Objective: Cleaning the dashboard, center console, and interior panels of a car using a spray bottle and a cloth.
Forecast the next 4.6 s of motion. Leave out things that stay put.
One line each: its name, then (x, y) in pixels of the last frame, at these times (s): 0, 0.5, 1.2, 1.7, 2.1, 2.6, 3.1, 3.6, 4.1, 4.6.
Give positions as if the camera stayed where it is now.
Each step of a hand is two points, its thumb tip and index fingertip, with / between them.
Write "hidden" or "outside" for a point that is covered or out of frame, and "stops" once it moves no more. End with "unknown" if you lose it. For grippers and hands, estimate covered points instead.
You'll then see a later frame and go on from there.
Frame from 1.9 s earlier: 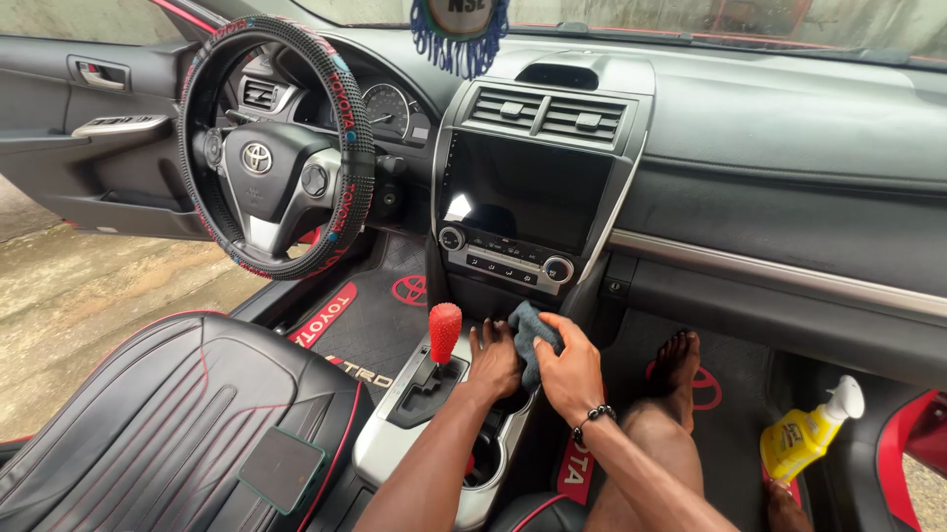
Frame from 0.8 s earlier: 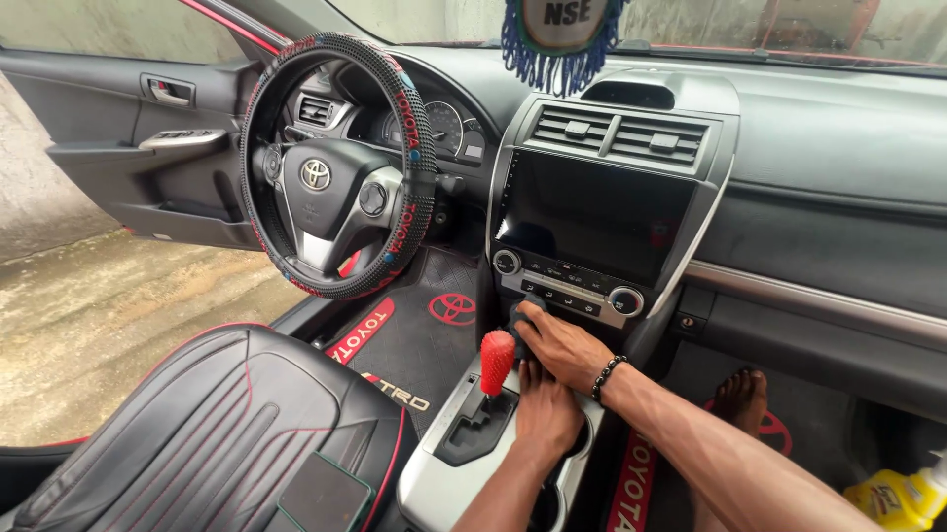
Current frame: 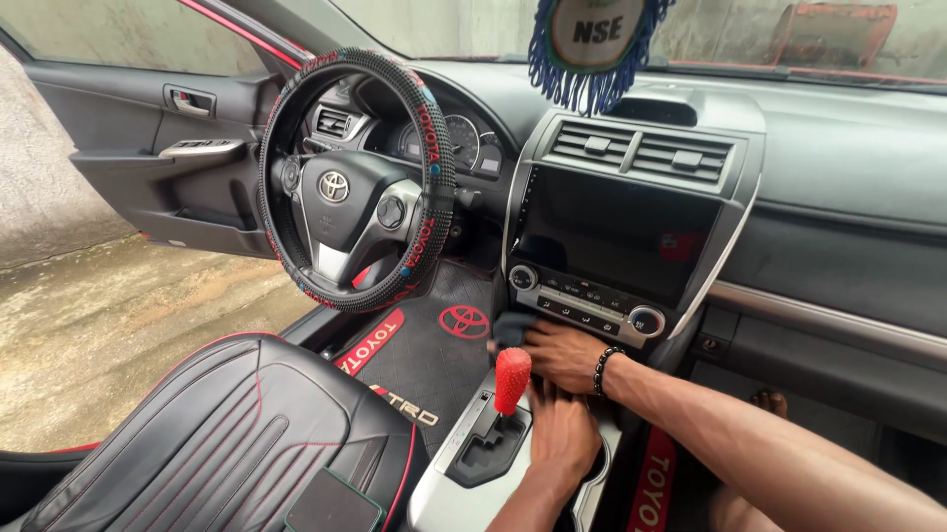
dark blue-grey cleaning cloth: (512, 328) (510, 308) (509, 303) (564, 340) (530, 328) (603, 353) (553, 330) (525, 336) (539, 341) (554, 346)
left hand: (588, 412)/(578, 376) (587, 415)/(577, 379) (584, 416)/(581, 378) (592, 418)/(583, 395) (588, 413)/(586, 391) (583, 401)/(585, 404) (566, 386)/(538, 344) (575, 373)/(552, 343) (591, 373)/(574, 350) (575, 363)/(539, 347)
right hand: (543, 374)/(496, 356) (541, 356)/(499, 332) (535, 347)/(506, 326) (596, 390)/(578, 367) (551, 365)/(529, 344) (620, 410)/(613, 385) (568, 379)/(546, 342) (548, 374)/(519, 344) (543, 373)/(524, 353) (583, 391)/(560, 360)

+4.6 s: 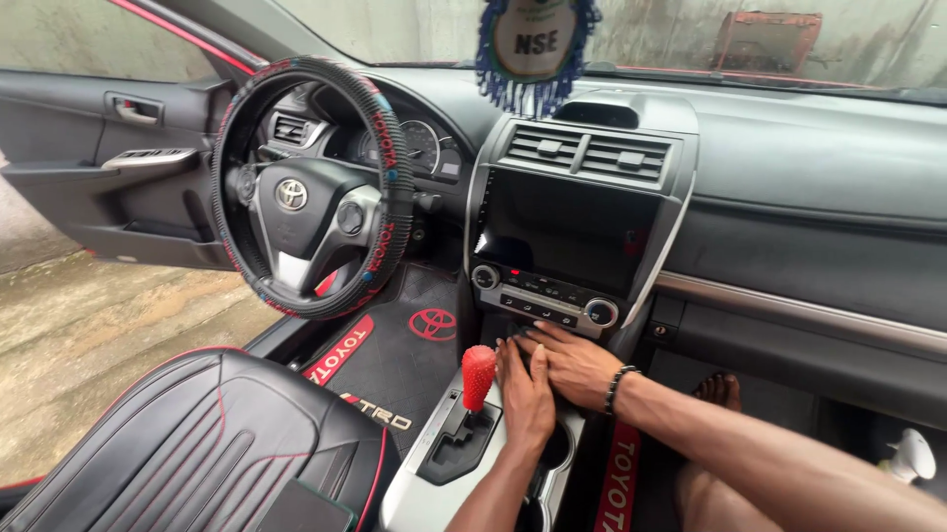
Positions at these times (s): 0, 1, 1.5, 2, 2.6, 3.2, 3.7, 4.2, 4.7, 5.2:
dark blue-grey cleaning cloth: (521, 335) hidden hidden hidden (586, 363) (578, 351) (651, 319) (647, 329) (648, 341) (655, 316)
left hand: (541, 349)/(507, 337) (551, 332)/(497, 323) (550, 328)/(504, 319) (528, 333)/(501, 329) (527, 336)/(506, 335) (544, 354)/(535, 352) (613, 381)/(599, 364) (612, 387)/(603, 356) (607, 396)/(607, 355) (605, 397)/(600, 356)
right hand: (549, 376)/(527, 349) (524, 342)/(492, 326) (535, 334)/(503, 330) (555, 391)/(529, 368) (564, 398)/(565, 367) (584, 389)/(573, 373) (667, 333)/(673, 301) (667, 343)/(663, 314) (662, 371)/(658, 338) (672, 330)/(670, 307)

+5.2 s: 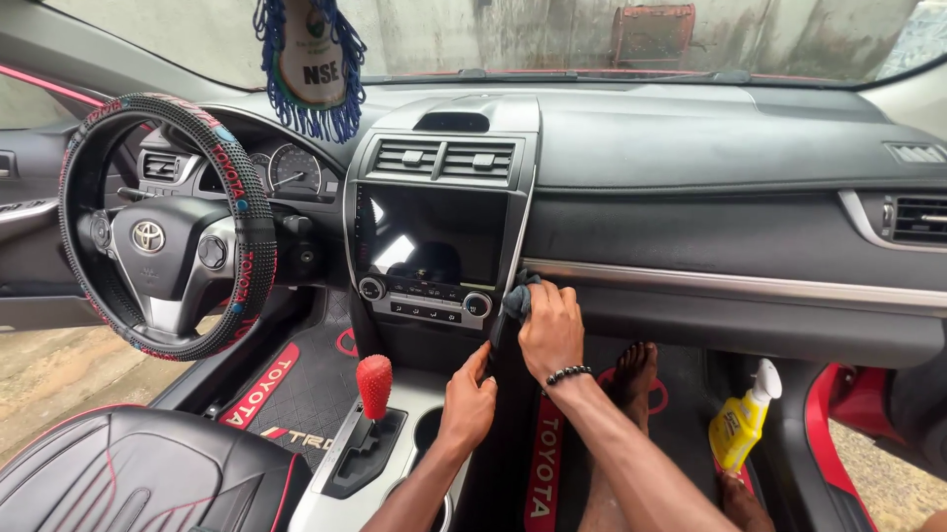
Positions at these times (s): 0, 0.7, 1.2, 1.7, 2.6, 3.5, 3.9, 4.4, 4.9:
dark blue-grey cleaning cloth: (518, 299) (524, 291) (489, 364) (490, 355) (510, 339) (493, 256) (516, 185) (501, 267) (527, 309)
left hand: (489, 379)/(486, 343) (481, 388)/(483, 346) (477, 367)/(488, 346) (473, 359)/(484, 343) (470, 358)/(482, 337) (457, 319)/(469, 304) (459, 318)/(470, 300) (475, 278)/(482, 267) (455, 256)/(459, 257)
right hand: (533, 309)/(529, 289) (535, 300)/(548, 270) (496, 381)/(500, 353) (496, 374)/(498, 346) (514, 357)/(525, 332) (509, 268)/(508, 244) (529, 206)/(524, 180) (500, 242)/(513, 242) (517, 244)/(539, 256)

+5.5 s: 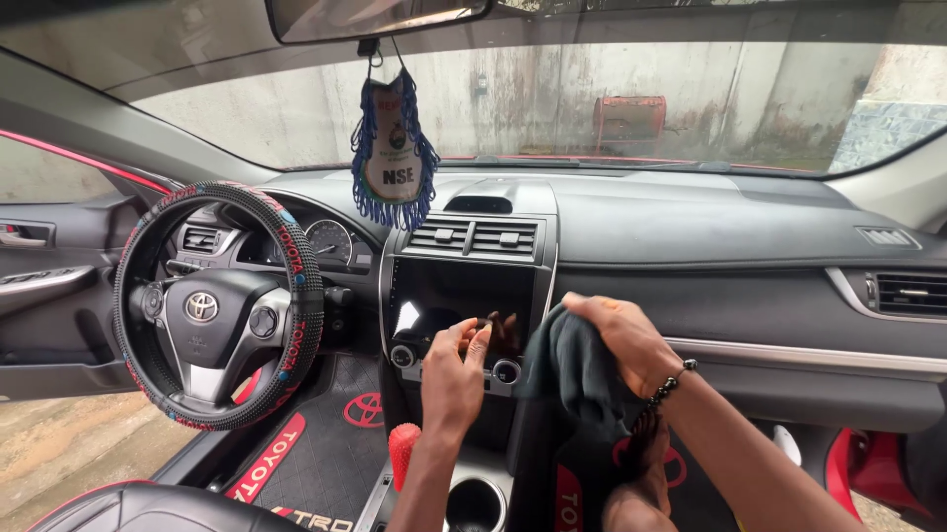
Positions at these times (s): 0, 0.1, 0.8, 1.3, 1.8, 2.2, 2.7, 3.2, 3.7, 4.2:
dark blue-grey cleaning cloth: (574, 366) (577, 344) (520, 279) (447, 268) (453, 282) (524, 304) (448, 287) (465, 265) (423, 269) (415, 289)
left hand: (485, 329)/(476, 321) (486, 325)/(474, 314) (464, 326)/(451, 314) (432, 316)/(410, 302) (427, 316)/(395, 299) (426, 319)/(395, 303) (423, 317)/(391, 302) (417, 316)/(384, 300) (410, 313)/(377, 300) (404, 315)/(373, 302)
right hand: (567, 304)/(563, 320) (578, 283)/(569, 297) (464, 314)/(490, 259) (410, 308)/(411, 255) (431, 338)/(408, 302) (488, 327)/(497, 284) (424, 329)/(412, 290) (429, 301)/(424, 261) (407, 316)/(390, 285) (408, 340)/(381, 323)

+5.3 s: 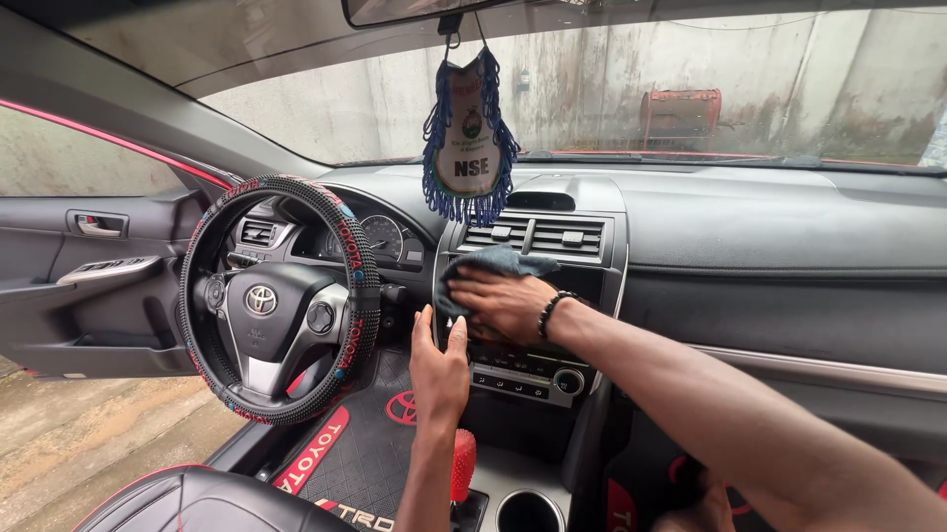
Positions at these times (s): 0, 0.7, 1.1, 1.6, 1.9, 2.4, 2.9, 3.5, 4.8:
dark blue-grey cleaning cloth: (488, 275) (529, 313) (522, 326) (499, 351) (509, 263) (469, 291) (468, 306) (509, 281) (577, 292)
left hand: (459, 319)/(423, 306) (464, 320)/(432, 307) (469, 315)/(489, 316) (480, 321)/(495, 312) (478, 319)/(473, 302) (457, 322)/(443, 310) (461, 327)/(445, 313) (478, 331)/(458, 316) (497, 334)/(469, 316)
right hand: (474, 329)/(453, 293) (516, 357)/(499, 332) (529, 295)/(514, 298) (503, 335)/(494, 292) (529, 267)/(512, 241) (487, 320)/(462, 304) (506, 326)/(479, 319) (539, 311)/(514, 303) (583, 330)/(572, 296)

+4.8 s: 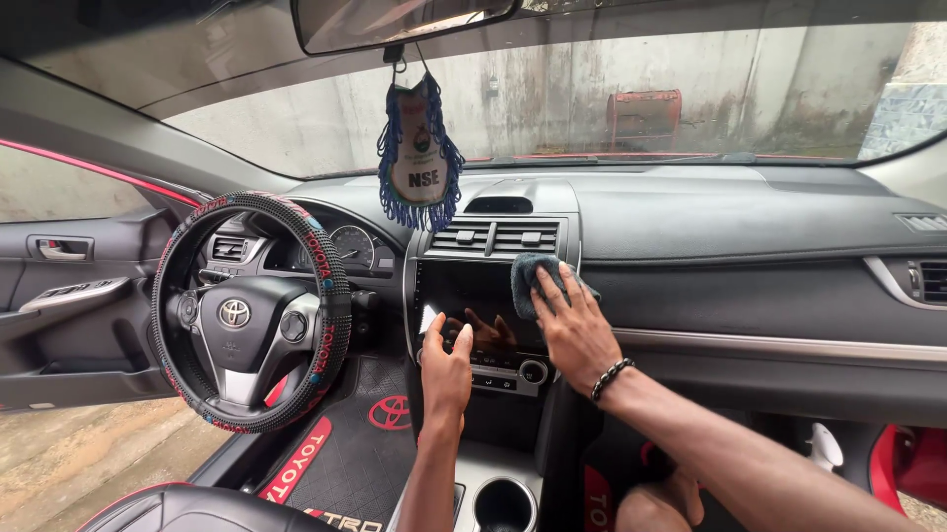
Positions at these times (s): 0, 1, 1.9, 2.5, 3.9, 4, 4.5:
dark blue-grey cleaning cloth: (539, 285) (499, 299) (538, 276) (531, 293) (611, 279) (606, 275) (714, 281)
left hand: (467, 328)/(442, 314) (469, 327)/(442, 315) (491, 329)/(465, 314) (493, 330)/(469, 315) (598, 321)/(581, 289) (602, 311)/(589, 277) (629, 342)/(608, 300)
right hand: (545, 319)/(534, 289) (522, 329)/(506, 314) (565, 310)/(545, 299) (560, 325)/(546, 318) (631, 300)/(608, 275) (619, 309)/(596, 289) (720, 310)/(700, 287)

